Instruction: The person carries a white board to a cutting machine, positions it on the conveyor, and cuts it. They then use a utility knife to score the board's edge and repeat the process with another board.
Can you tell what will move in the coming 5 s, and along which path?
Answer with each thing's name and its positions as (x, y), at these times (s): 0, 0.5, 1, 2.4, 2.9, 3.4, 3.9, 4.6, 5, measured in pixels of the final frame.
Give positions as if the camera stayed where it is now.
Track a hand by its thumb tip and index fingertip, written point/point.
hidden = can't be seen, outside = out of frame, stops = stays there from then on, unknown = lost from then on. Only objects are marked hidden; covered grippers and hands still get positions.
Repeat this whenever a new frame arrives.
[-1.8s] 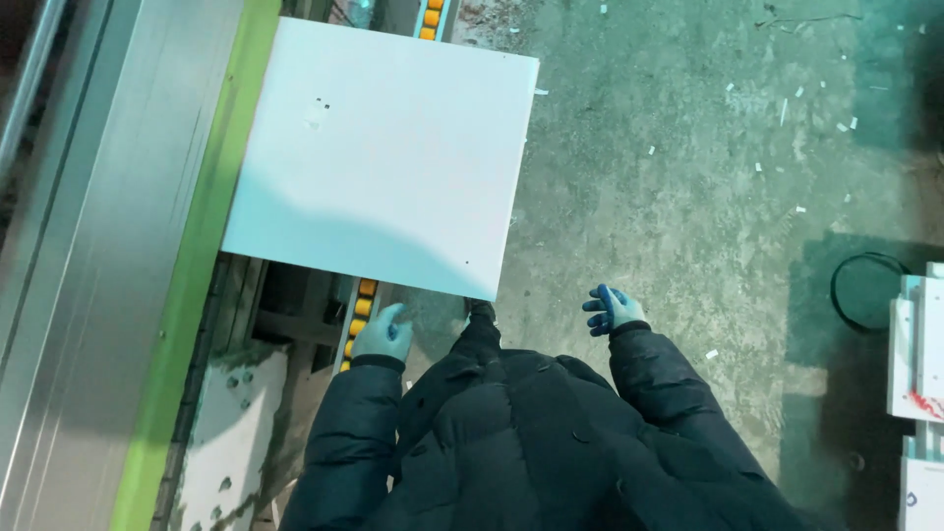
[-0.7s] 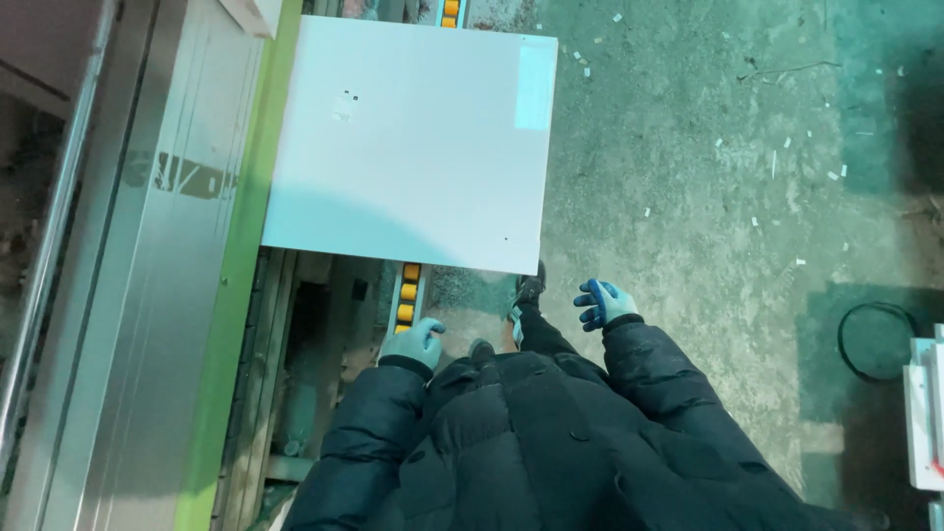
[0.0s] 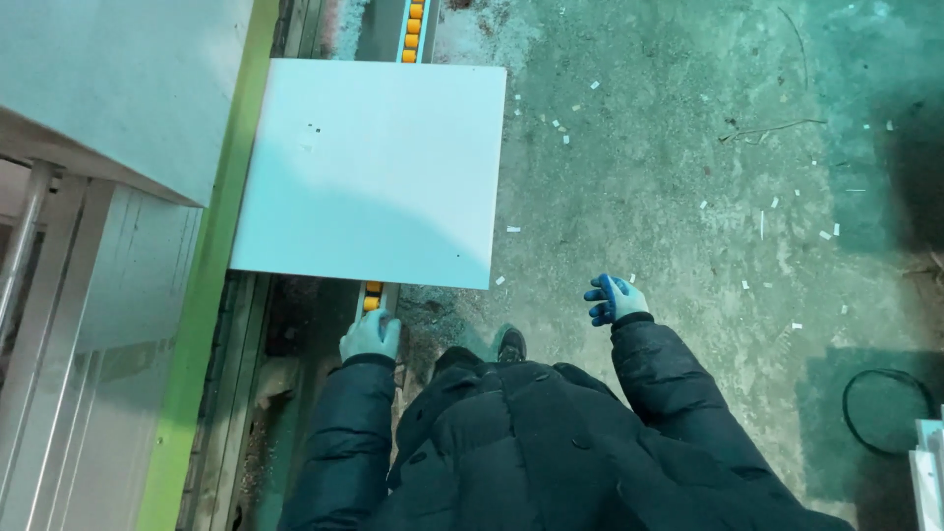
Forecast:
left hand: (395, 325)/(386, 316) (404, 278)/(370, 254) (418, 213)/(378, 188) (438, 76)/(396, 58) (443, 40)/(401, 29) outside outside outside outside
right hand: (597, 275)/(590, 283) (605, 258)/(597, 269) (611, 181)/(603, 194) (605, 3)/(597, 19) outside/(600, 2) outside outside outside outside

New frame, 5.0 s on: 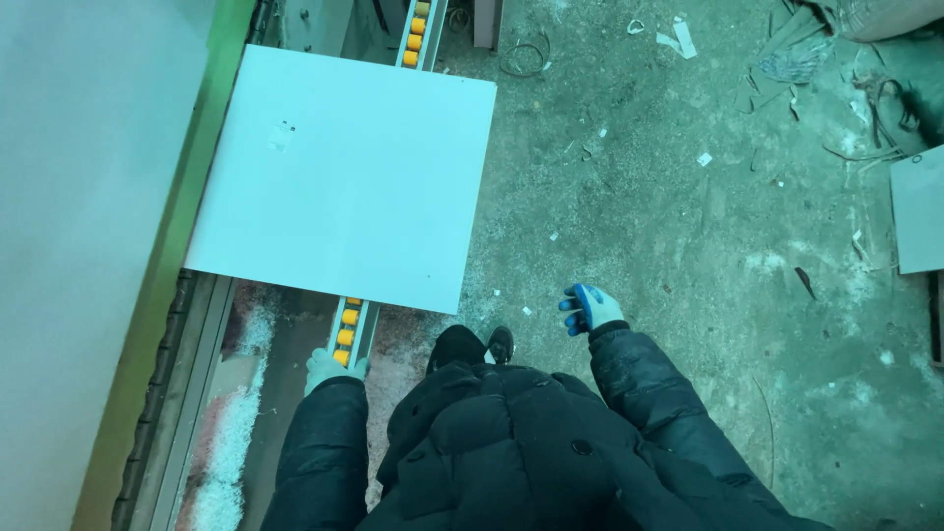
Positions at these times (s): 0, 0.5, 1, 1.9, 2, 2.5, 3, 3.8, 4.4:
white board: (345, 177) (345, 177) (345, 177) outside outside outside outside outside outside
left hand: (370, 359)/(325, 358) (387, 281)/(346, 276) (409, 210)/(374, 201) (421, 76)/(383, 76) (419, 52)/(380, 59) (421, 5)/(381, 16) outside outside outside
right hand: (574, 284)/(565, 291) (574, 244)/(565, 255) (544, 141)/(539, 153) (508, 6)/(517, 27) outside/(515, 11) outside (506, 8)/(514, 36) outside outside

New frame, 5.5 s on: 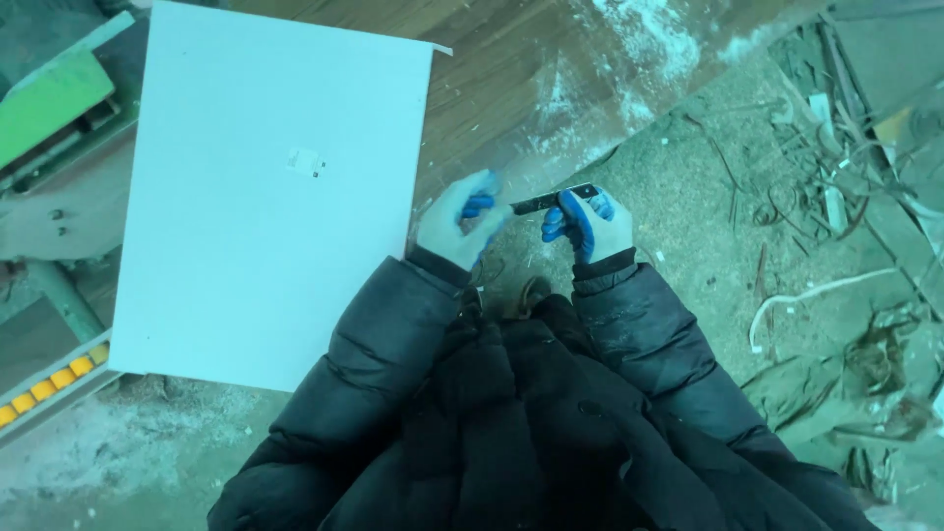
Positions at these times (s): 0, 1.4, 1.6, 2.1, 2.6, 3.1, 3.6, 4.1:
black utility knife blade: (553, 199) (509, 128) (487, 96) (466, 91) (458, 73) stops
left hand: (506, 211)/(488, 173) (441, 83)/(421, 54) (442, 83)/(420, 40) (452, 84)/(422, 50) (458, 87)/(428, 57) (459, 87)/(429, 60) (458, 92)/(427, 59) (460, 84)/(426, 65)
right hand: (562, 192)/(561, 205) (510, 100)/(501, 112) (480, 91)/(475, 99) (472, 95)/(467, 101) (465, 81)/(467, 93) (462, 78)/(468, 85) (459, 76)/(465, 85) (451, 77)/(463, 91)

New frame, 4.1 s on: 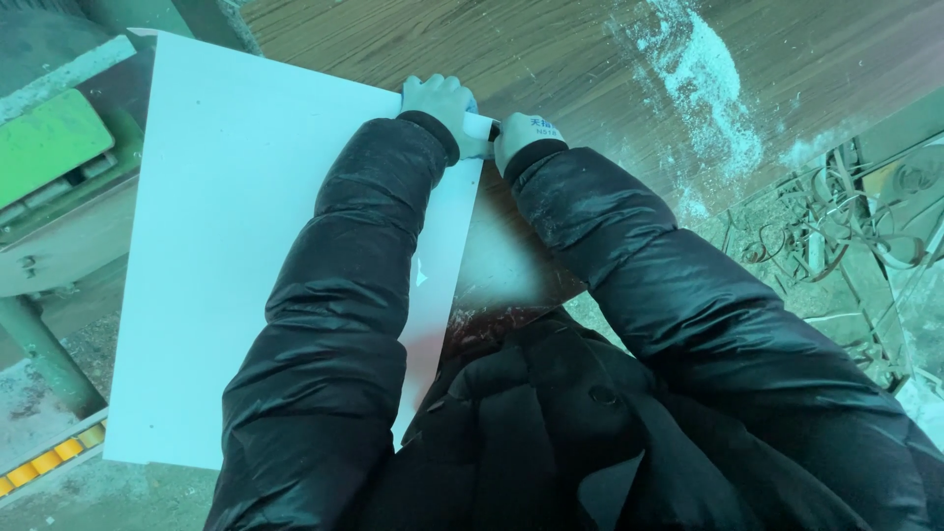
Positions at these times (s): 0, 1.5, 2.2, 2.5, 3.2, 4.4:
white board: (280, 258) (278, 266) (283, 254) (272, 257) (283, 266) (323, 303)
black utility knife blade: (496, 131) (497, 133) (558, 136) (584, 138) stops
left hand: (505, 145)/(465, 112) (495, 166)/(476, 124) (493, 164)/(470, 121) (487, 171)/(464, 123) (471, 166)/(438, 124) (326, 479)/(337, 453)
right hand: (495, 134)/(504, 146) (498, 142)/(495, 127) (499, 135)/(509, 124) (490, 147)/(497, 153) (538, 117)/(540, 95) (483, 182)/(482, 153)

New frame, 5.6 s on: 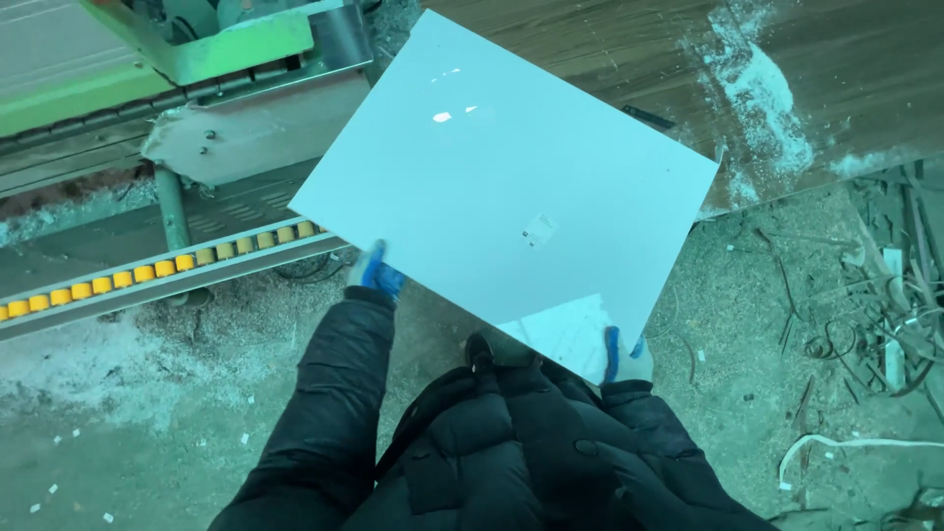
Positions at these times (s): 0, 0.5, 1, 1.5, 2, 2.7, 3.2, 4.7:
white board: (509, 192) (516, 166) (510, 159) (507, 171) (507, 172) (483, 150) (454, 151) (556, 180)
left hand: (390, 240)/(386, 236) (452, 237)/(426, 236) (497, 272)/(471, 267) (496, 264)/(468, 254) (491, 258)/(469, 247) (441, 257)/(408, 239) (349, 264)/(342, 274) (502, 306)/(514, 314)
right hand: (610, 321)/(628, 325) (571, 319)/(577, 337) (542, 303)/(550, 328) (545, 295)/(551, 316) (535, 294)/(538, 318) (487, 290)/(470, 303) (637, 259)/(635, 263) (644, 139)/(654, 136)

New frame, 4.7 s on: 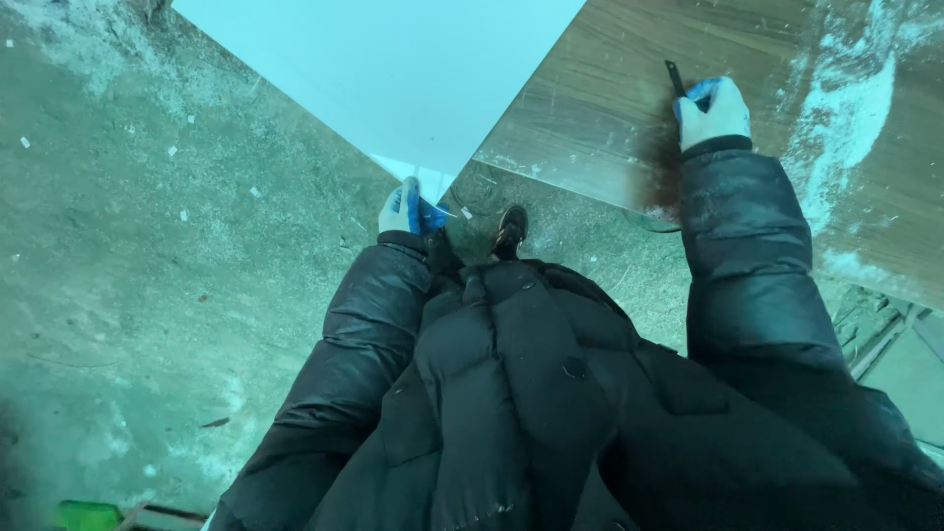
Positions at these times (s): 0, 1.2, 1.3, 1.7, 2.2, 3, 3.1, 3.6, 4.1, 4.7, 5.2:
white board: (391, 52) (445, 20) stops
black utility knife blade: (677, 83) hidden hidden (455, 183) (448, 123) (462, 169) (457, 171) (446, 180) (444, 182) hidden hidden
left hand: (413, 180)/(423, 196) (443, 196)/(433, 184) (455, 200)/(446, 191) (476, 195)/(454, 196) (472, 187)/(464, 202) (468, 186)/(446, 187) (469, 185)/(447, 185) (466, 188)/(456, 183) stops
right hand: (679, 101)/(691, 105) (478, 173)/(482, 166) (476, 177)/(479, 167) (465, 189)/(479, 173) (456, 121)/(471, 121) (459, 175)/(468, 164) (458, 177)/(468, 166) (451, 185)/(457, 179) (451, 187)/(453, 180) (445, 184)/(451, 181) (444, 185)/(443, 178)

